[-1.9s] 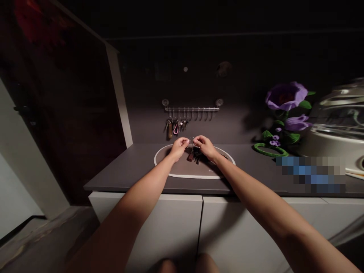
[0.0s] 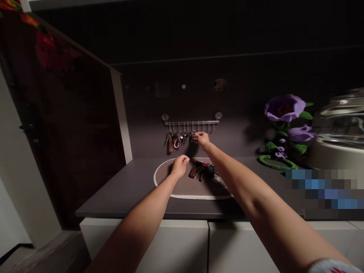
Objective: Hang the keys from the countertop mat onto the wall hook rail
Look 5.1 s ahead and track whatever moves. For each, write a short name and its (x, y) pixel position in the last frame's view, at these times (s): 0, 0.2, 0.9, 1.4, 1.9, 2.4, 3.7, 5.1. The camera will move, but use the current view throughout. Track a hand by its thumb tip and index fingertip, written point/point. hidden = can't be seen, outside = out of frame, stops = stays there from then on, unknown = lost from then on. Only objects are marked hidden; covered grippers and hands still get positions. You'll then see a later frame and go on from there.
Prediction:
key bunch with reddish-brown leather fob: (193, 171) (193, 171) (193, 171) (193, 171) (191, 171) (189, 167) (192, 160) (196, 160)
left hand: (188, 159)/(190, 161) (188, 159)/(190, 161) (193, 163)/(193, 163) (197, 166)/(193, 168) (195, 170)/(192, 174) (192, 161)/(192, 164) (191, 153)/(192, 155) (189, 155)/(191, 156)
right hand: (195, 135)/(195, 135) (196, 136)/(196, 136) (202, 158)/(201, 159) (201, 164)/(199, 165) (202, 164)/(200, 164) (202, 164)/(200, 165) (198, 161)/(198, 161) (204, 152)/(205, 153)

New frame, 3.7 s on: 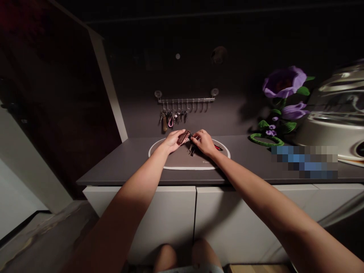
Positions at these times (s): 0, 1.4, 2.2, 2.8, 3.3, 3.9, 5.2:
key bunch with reddish-brown leather fob: (185, 137) (189, 137) (192, 126) (193, 116) (193, 118) stops
left hand: (185, 130)/(186, 131) (183, 133)/(185, 133) (187, 133)/(187, 131) (184, 134)/(186, 136) (184, 135)/(186, 137) (185, 136)/(187, 139) (194, 144)/(193, 147)
right hand: (192, 138)/(192, 138) (198, 128)/(199, 130) (193, 115)/(193, 117) (196, 106)/(196, 108) (196, 109)/(195, 110) (195, 113)/(196, 113) (198, 142)/(196, 143)

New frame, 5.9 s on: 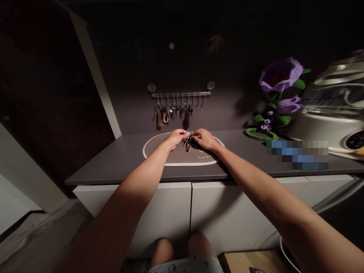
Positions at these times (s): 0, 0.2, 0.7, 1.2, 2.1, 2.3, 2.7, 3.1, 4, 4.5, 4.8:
bunch of metal keys: (188, 142) (188, 140) (189, 137) (190, 137) (196, 120) (198, 115) (196, 109) (195, 110) (194, 114) stops
left hand: (192, 134)/(189, 135) (190, 132)/(189, 132) (189, 127)/(187, 128) (191, 127)/(189, 127) (189, 128)/(189, 129) (190, 129)/(190, 129) (188, 130)/(189, 131) (189, 130)/(190, 131) (191, 135)/(193, 134) (199, 140)/(196, 139) (203, 146)/(196, 141)
right hand: (193, 136)/(191, 137) (193, 135)/(191, 135) (191, 130)/(191, 130) (193, 128)/(193, 129) (197, 112)/(200, 115) (198, 105)/(201, 108) (197, 101)/(198, 102) (197, 104)/(197, 104) (199, 111)/(200, 111) (205, 131)/(202, 129) (205, 135)/(201, 134)

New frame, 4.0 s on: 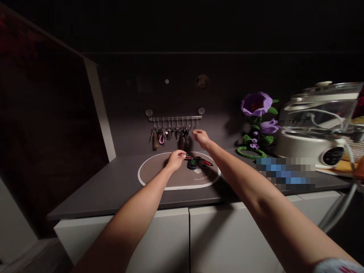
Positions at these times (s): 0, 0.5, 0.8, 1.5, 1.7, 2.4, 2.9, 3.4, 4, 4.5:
key bunch with black and green car fob: (193, 163) (193, 163) (194, 162) (189, 161) (189, 160) (185, 154) (184, 150) (184, 148) (188, 151) (195, 152)
left hand: (186, 156)/(187, 155) (193, 161)/(190, 159) (198, 166)/(191, 162) (188, 166)/(188, 160) (187, 165)/(187, 158) (181, 150)/(180, 144) (181, 146)/(179, 139) (179, 143)/(177, 136) (181, 147)/(179, 143) (192, 157)/(188, 152)
right hand: (192, 133)/(193, 133) (198, 151)/(196, 150) (198, 155)/(195, 154) (198, 156)/(195, 156) (198, 157)/(195, 156) (196, 156)/(194, 155) (193, 153)/(190, 152) (191, 152)/(190, 152) (196, 146)/(194, 146) (199, 142)/(199, 141)

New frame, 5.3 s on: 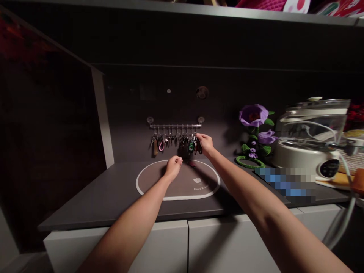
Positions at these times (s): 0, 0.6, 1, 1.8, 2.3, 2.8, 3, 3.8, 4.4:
key with red tag: hidden (190, 164) (190, 164) (190, 164) (190, 164) (188, 163) (189, 162) (196, 158) (202, 142)

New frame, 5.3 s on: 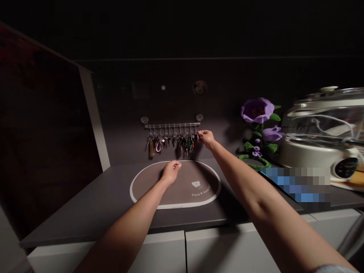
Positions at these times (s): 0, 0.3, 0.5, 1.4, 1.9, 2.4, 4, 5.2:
key bunch with reddish-brown leather fob: (178, 146) (178, 146) (178, 146) (178, 146) (178, 146) (178, 146) (177, 138) (182, 171)
bunch of metal keys: (183, 143) (183, 143) (183, 143) (183, 143) (183, 143) (183, 143) (181, 134) (187, 166)
key bunch with black and green car fob: (188, 143) (188, 143) (188, 143) (188, 143) (188, 143) (188, 143) (185, 132) (193, 163)
key with red tag: (197, 140) (197, 141) (194, 141) (194, 141) (194, 141) (193, 139) (187, 132) (196, 166)
keys with tan oblong fob: (151, 147) (151, 147) (151, 147) (151, 147) (151, 147) (156, 146) hidden (162, 167)
key with pink loop: (158, 146) (158, 146) (158, 146) (158, 146) (158, 146) (160, 144) hidden (164, 174)
keys with shiny round head: (163, 141) (163, 141) (163, 141) (163, 141) (163, 141) (163, 141) hidden (168, 166)
small dark metal keys: (168, 141) (168, 141) (168, 141) (168, 141) (168, 141) (168, 141) hidden (172, 170)
left hand: (180, 165)/(182, 166) (181, 164)/(181, 165) (181, 161)/(176, 152) (166, 191)/(152, 157) (154, 144)/(145, 137) (155, 135)/(157, 137) unknown
right hand: (198, 132)/(198, 134) (201, 136)/(202, 134) (196, 141)/(199, 135) (187, 185)/(194, 154) (192, 140)/(200, 136) (194, 133)/(193, 138) (191, 126)/(182, 125) (190, 154)/(189, 157)

